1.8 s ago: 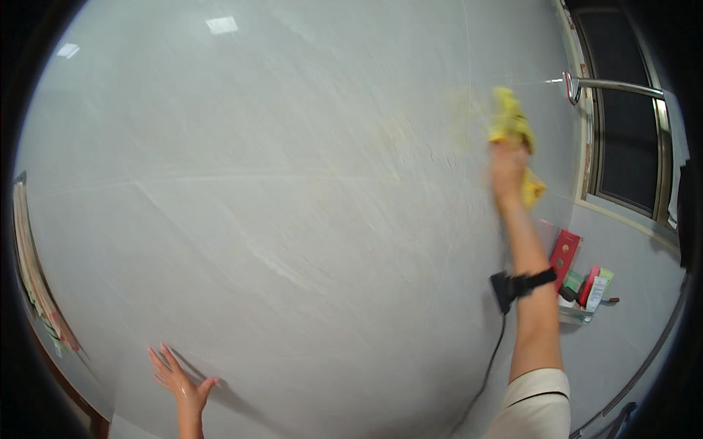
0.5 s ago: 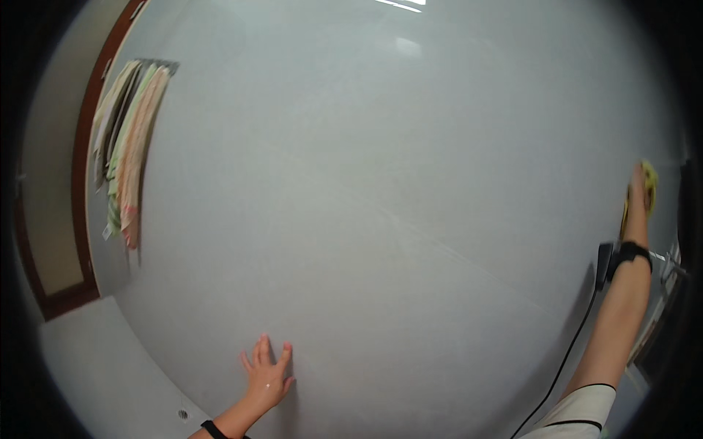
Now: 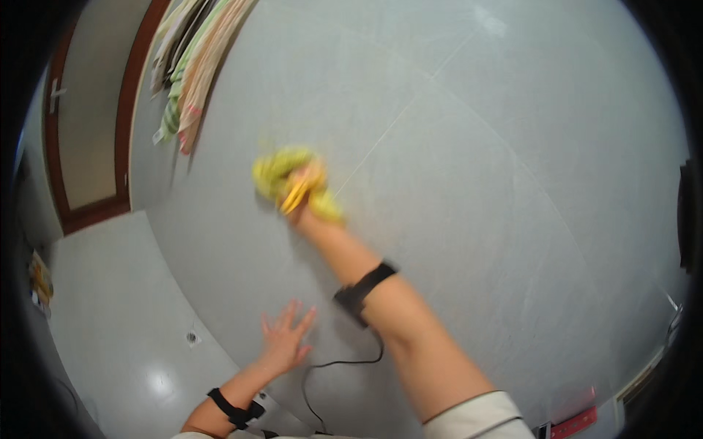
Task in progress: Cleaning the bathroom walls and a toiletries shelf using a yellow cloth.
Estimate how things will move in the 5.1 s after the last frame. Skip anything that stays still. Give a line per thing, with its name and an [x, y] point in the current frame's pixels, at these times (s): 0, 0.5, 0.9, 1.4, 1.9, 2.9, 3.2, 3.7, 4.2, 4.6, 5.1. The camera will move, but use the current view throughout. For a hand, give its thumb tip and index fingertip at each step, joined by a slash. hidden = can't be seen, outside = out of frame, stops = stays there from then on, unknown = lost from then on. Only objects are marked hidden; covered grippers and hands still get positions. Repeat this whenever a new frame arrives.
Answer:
yellow cloth: [290, 178] [546, 272] [307, 327] [559, 319] [305, 296] [137, 232] [74, 207] hidden hidden hidden hidden
left hand: [286, 347]/[285, 307] [153, 375]/[131, 337] [213, 376]/[198, 336] [165, 374]/[150, 335] [143, 355]/[131, 309] unknown
right hand: [253, 185]/[257, 170] [511, 280]/[526, 269] [311, 331]/[314, 318] [541, 314]/[558, 307] [292, 303]/[296, 292] [142, 216]/[134, 219] [75, 193]/[74, 193] unknown

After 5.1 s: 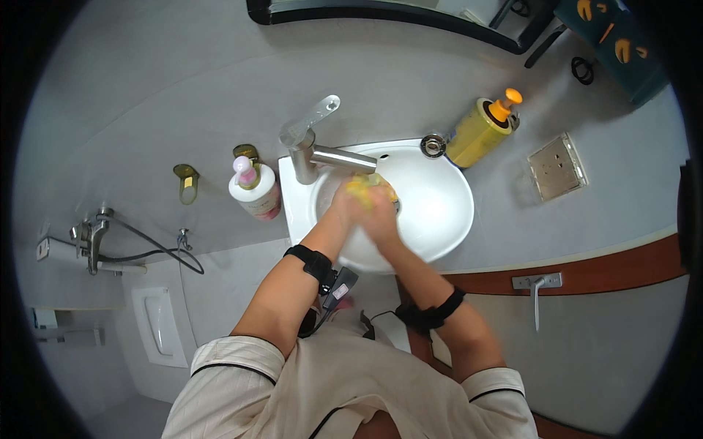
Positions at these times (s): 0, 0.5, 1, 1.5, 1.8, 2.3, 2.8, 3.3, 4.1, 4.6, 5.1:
yellow cloth: [366, 190] [358, 186] [381, 192] [361, 184] [389, 198] [383, 202] [385, 197] [407, 194] [373, 213] [411, 179] [367, 202]
left hand: [361, 171]/[375, 169] [366, 186]/[376, 183] [367, 177]/[377, 180] [371, 176]/[381, 178] [363, 162]/[374, 165] [376, 185]/[389, 183] [372, 173]/[381, 176] [361, 173]/[360, 170] [369, 180]/[384, 184] [378, 174]/[379, 182] [361, 179]/[375, 185]
right hand: [359, 189]/[357, 184] [349, 175]/[357, 175] [361, 190]/[369, 197] [377, 177]/[377, 185] [413, 189]/[404, 196] [378, 175]/[386, 180] [400, 175]/[405, 182] [467, 184]/[467, 182] [362, 177]/[369, 176] [433, 140]/[425, 139] [353, 196]/[363, 195]

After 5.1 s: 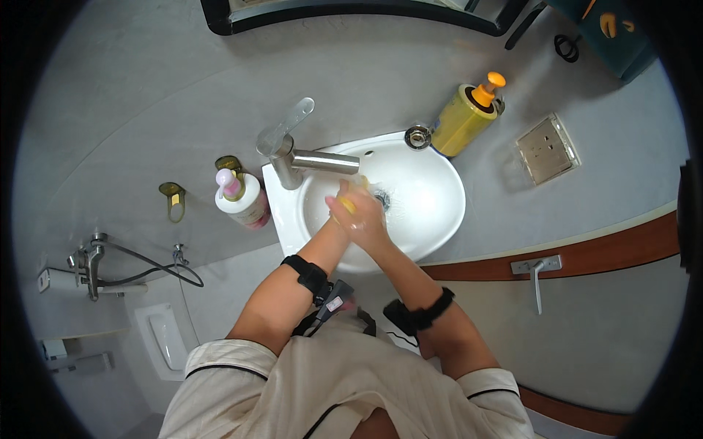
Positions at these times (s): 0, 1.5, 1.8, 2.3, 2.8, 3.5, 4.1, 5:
yellow cloth: [350, 201] [360, 198] [353, 192] [357, 189] hidden hidden [362, 182] [386, 187]
left hand: [342, 177]/[357, 182] [357, 179]/[374, 181] [371, 193]/[369, 193] [350, 170]/[369, 176] [362, 194]/[357, 198] [357, 153]/[369, 154] [349, 151]/[367, 148] [389, 170]/[401, 182]
right hand: [335, 197]/[346, 194] [377, 160]/[355, 168] [342, 169]/[337, 171] [368, 156]/[354, 152] [339, 171]/[336, 165] [342, 150]/[345, 136] [364, 152]/[352, 128] [400, 148]/[382, 145]

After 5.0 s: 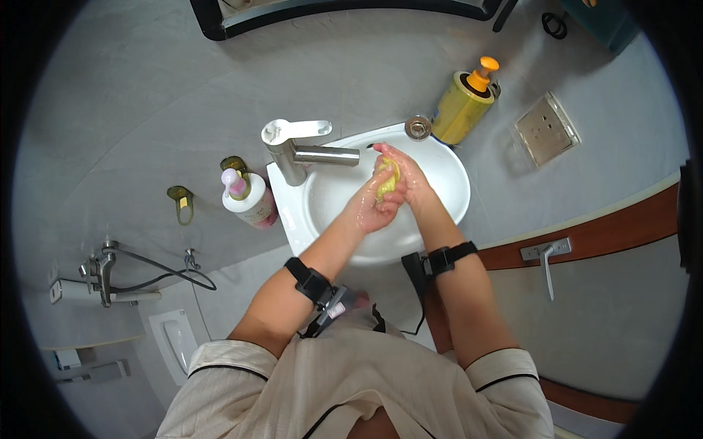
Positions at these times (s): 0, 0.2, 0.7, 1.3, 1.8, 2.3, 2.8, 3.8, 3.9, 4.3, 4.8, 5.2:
yellow cloth: [387, 179] [381, 190] [400, 184] [378, 200] [353, 241] [333, 264] [269, 177] [305, 240] [288, 209] [283, 205] [442, 227] [411, 258]
left hand: [387, 161]/[401, 173] [399, 196]/[390, 194] [399, 174]/[412, 187] [398, 203]/[384, 199] [336, 230]/[335, 212] [256, 270]/[251, 252] [253, 286]/[251, 275] [244, 311]/[242, 303] [247, 309]/[246, 301] [254, 274]/[253, 265] [259, 285]/[258, 278] [279, 284]/[276, 277]
right hand: [397, 140]/[380, 139] [368, 158]/[368, 159] [407, 144]/[390, 137] [370, 162]/[370, 172] [359, 228]/[356, 211] [356, 281]/[341, 268] [287, 185]/[276, 169] [313, 248]/[312, 233] [304, 226]/[303, 212] [305, 224]/[294, 202] [445, 238]/[455, 212] [404, 244]/[388, 231]

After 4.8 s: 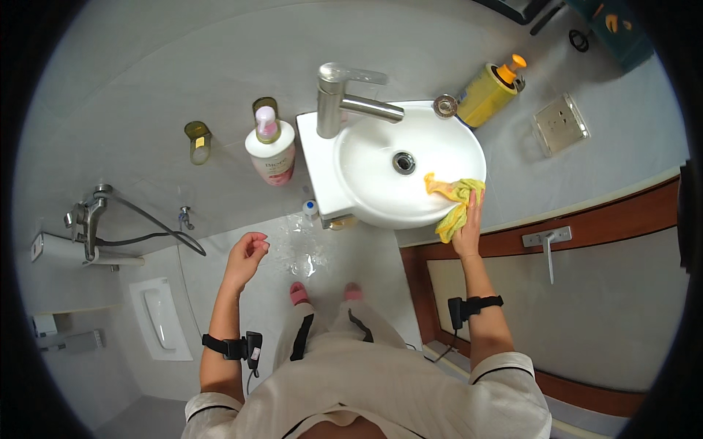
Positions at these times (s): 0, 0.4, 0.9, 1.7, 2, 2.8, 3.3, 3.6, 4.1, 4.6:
yellow cloth: [457, 201] [420, 228] [526, 197] [566, 255] [543, 250] [557, 270] [495, 232] [440, 226] [259, 288] [159, 353]
left hand: [266, 243]/[265, 236] [291, 242]/[288, 234] [295, 242]/[292, 236] [351, 219]/[347, 216] [353, 230]/[351, 220] [400, 266]/[407, 245] [470, 227]/[474, 203] [392, 223]/[397, 196] [205, 341]/[188, 345] [164, 405]/[160, 407]
right hand: [459, 213]/[471, 187] [420, 213]/[404, 200] [520, 206]/[525, 194] [571, 264]/[585, 254] [558, 264]/[563, 247] [553, 279]/[557, 263] [539, 225]/[536, 213] [491, 216]/[487, 209] [314, 252]/[307, 241] [137, 312]/[133, 311]

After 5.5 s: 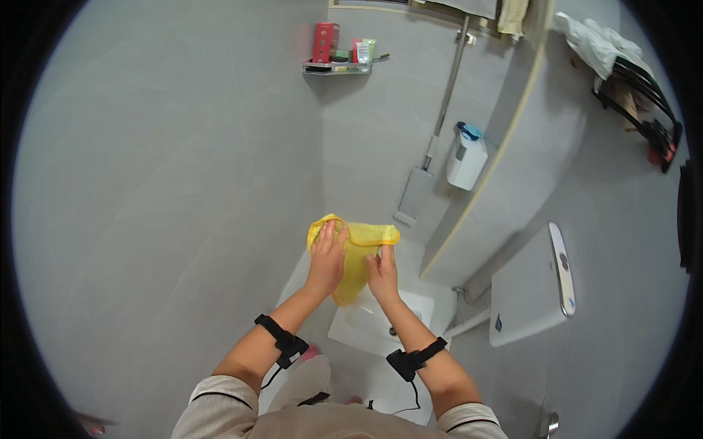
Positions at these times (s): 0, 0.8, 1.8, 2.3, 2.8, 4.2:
yellow cloth: [354, 250] [327, 81] [322, 88] [321, 84] hidden hidden
left hand: [341, 250]/[342, 225] [314, 75]/[317, 61] [324, 70]/[316, 72] [321, 71]/[317, 58] [409, 321]/[414, 326] outside
right hand: [369, 257]/[378, 237] [348, 88]/[357, 78] [354, 94]/[361, 84] [396, 393]/[406, 396] outside unknown

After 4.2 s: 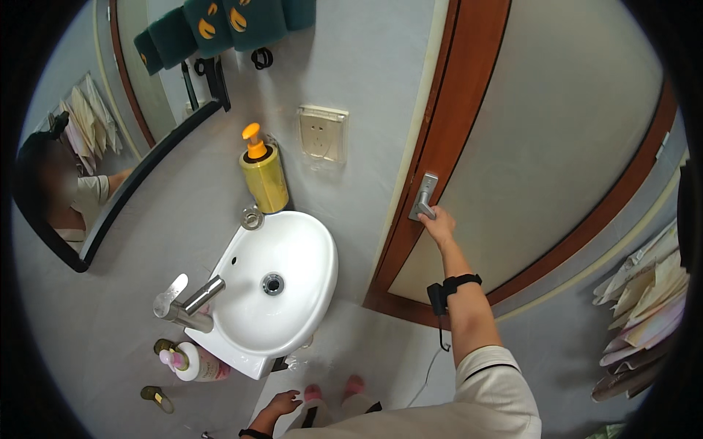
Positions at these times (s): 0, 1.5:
wood-framed frosted glass door: [544, 154] [599, 350]
left hand: [302, 400]/[297, 391] [396, 330]/[395, 328]
right hand: [421, 214]/[430, 210] outside

